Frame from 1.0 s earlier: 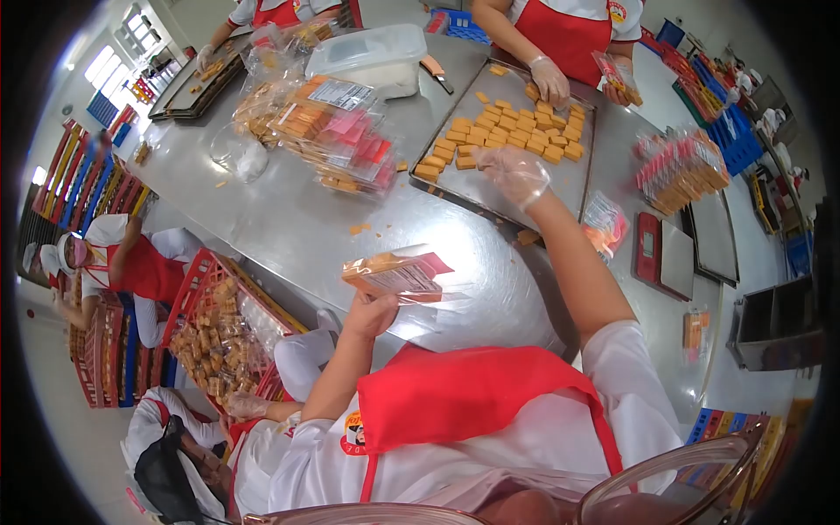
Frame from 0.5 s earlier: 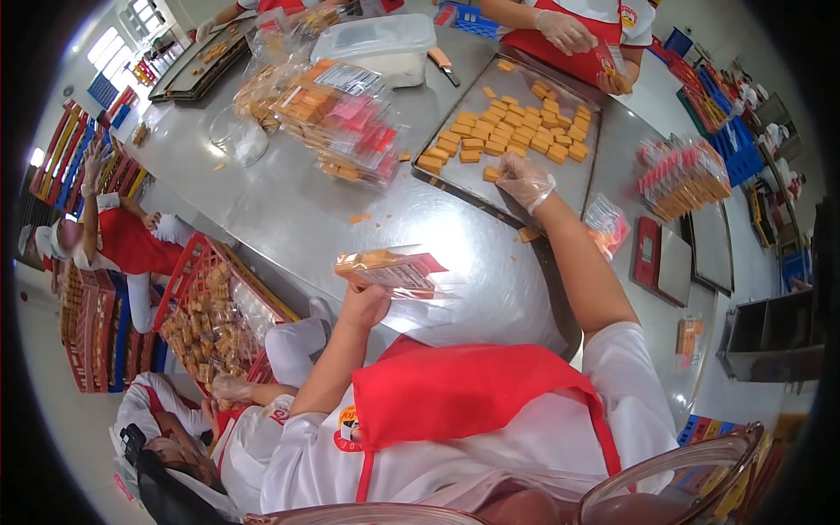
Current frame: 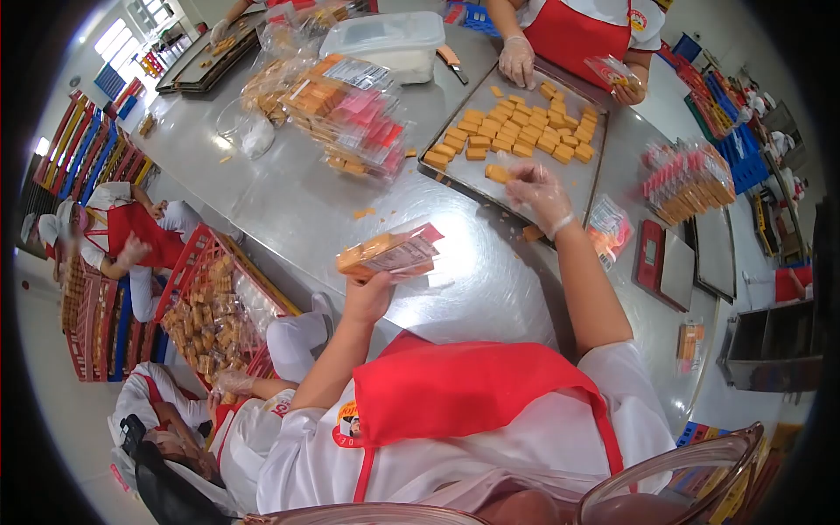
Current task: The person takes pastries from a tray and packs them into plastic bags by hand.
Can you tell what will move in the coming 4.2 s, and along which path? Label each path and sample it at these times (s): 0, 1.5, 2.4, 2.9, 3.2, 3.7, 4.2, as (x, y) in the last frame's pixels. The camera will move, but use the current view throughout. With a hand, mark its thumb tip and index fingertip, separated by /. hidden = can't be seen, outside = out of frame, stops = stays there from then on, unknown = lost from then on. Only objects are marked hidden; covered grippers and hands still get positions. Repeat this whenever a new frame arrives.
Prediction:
clear labeled bag of pastries: (387, 255) (445, 278) (554, 210) (678, 273) (678, 273) (678, 273) (679, 265)
left hand: (388, 276)/(385, 243) (435, 279)/(413, 244) (369, 240)/(385, 225) (361, 254)/(367, 238) (367, 258)/(371, 251) stops
right hand: (511, 183)/(511, 175) (492, 282)/(469, 264) (609, 231)/(584, 215) (696, 314)/(683, 307) (693, 329)/(677, 329) (693, 315)/(675, 318) (694, 290)/(686, 284)

